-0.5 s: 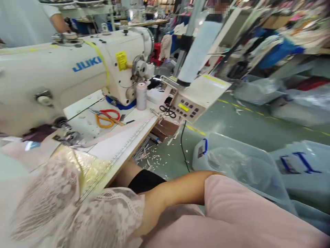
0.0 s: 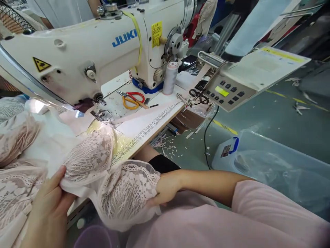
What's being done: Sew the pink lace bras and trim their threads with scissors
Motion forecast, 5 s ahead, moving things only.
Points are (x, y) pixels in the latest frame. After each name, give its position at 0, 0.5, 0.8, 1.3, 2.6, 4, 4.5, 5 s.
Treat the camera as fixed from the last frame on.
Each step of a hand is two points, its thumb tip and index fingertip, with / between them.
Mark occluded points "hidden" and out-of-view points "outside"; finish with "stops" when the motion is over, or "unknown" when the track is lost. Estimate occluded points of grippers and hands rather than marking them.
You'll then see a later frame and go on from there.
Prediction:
pink lace bra: (106, 176) (103, 168) (107, 162) (111, 158) (120, 167) (128, 160) (128, 159) (121, 156)
right hand: (148, 207)/(158, 207) (103, 146)/(110, 147) (106, 147)/(117, 145) (110, 145)/(119, 144) (132, 136)/(135, 138) unknown

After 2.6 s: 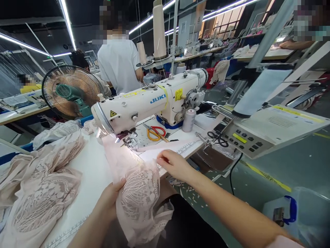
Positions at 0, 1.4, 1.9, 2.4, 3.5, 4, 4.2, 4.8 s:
pink lace bra: (138, 193) (146, 188) (146, 187) (141, 181) (130, 171) (128, 170) (126, 170) (123, 180)
left hand: (129, 180)/(133, 178) (130, 159)/(127, 151) (130, 157)/(127, 150) (129, 159)/(130, 156) (132, 159)/(132, 153) (133, 157)/(129, 152) (131, 157)/(127, 150) (118, 163)/(127, 158)

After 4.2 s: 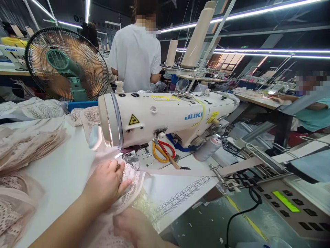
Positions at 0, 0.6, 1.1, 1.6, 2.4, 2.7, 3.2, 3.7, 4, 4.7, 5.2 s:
pink lace bra: (119, 203) (108, 213) (108, 218) (110, 217) (106, 214) (106, 209) (100, 202) (96, 202) (101, 198) (105, 191) (103, 189)
left hand: (128, 179)/(122, 164) (106, 182)/(121, 177) (114, 195)/(129, 185) (122, 195)/(127, 193) (119, 178)/(127, 175) (111, 175)/(124, 170) (108, 164)/(119, 161) (117, 173)/(112, 180) (106, 163)/(107, 165) (107, 176)/(119, 166) (105, 180)/(121, 165)
right hand: (116, 221)/(117, 227) (133, 213)/(128, 195) (138, 181)/(138, 182) (133, 179)/(137, 182) (132, 174)/(130, 174) (134, 175)/(129, 173) (134, 175)/(130, 174) (142, 182)/(136, 171) (129, 211)/(122, 185) (134, 189)/(126, 176) (131, 194)/(127, 177)

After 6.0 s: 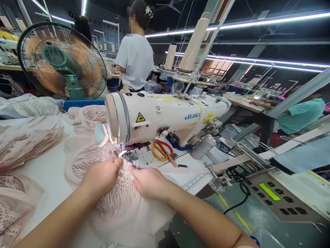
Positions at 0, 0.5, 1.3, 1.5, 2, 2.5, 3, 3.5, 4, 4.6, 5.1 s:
pink lace bra: (108, 186) (108, 184) (110, 181) (107, 176) (109, 171) (109, 168) (111, 168) (113, 164) (110, 157) (106, 150) (103, 146)
left hand: (112, 168)/(119, 163) (111, 162)/(116, 160) (111, 170)/(109, 161) (115, 199)/(108, 170) (101, 176)/(103, 153) (101, 163)/(99, 143) (121, 171)/(122, 163) (122, 194)/(131, 185) (126, 196)/(132, 185) (122, 178)/(128, 175) (119, 172)/(124, 168)
right hand: (135, 181)/(129, 167) (134, 177)/(129, 163) (141, 180)/(131, 173) (145, 183)/(134, 179) (139, 180)/(128, 171) (137, 182)/(127, 164) (143, 184)/(134, 176) (155, 194)/(145, 193) (146, 187)/(137, 183) (143, 182)/(129, 169) (137, 185)/(127, 161)

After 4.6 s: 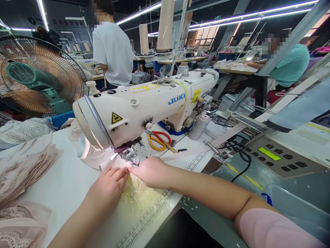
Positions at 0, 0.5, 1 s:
pink lace bra: (101, 158) (97, 155) (92, 151)
left hand: (123, 181)/(129, 176) (120, 175)/(125, 169) (112, 167)/(109, 163)
right hand: (145, 178)/(130, 169) (140, 182)/(126, 161) (139, 181)/(132, 174)

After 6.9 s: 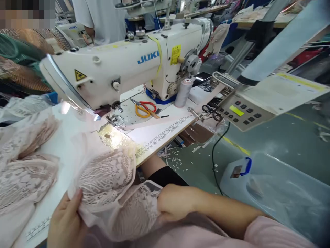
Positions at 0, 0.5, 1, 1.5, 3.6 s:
pink lace bra: (113, 189) (120, 180) (121, 177) (128, 182) (137, 163)
left hand: (83, 185)/(83, 178) (94, 187)/(100, 181) (113, 163)/(116, 167) (115, 169)/(117, 165) (114, 139)/(113, 132)
right hand: (163, 223)/(166, 216) (115, 155)/(126, 153) (120, 158)/(126, 158) (124, 153)/(127, 158) unknown

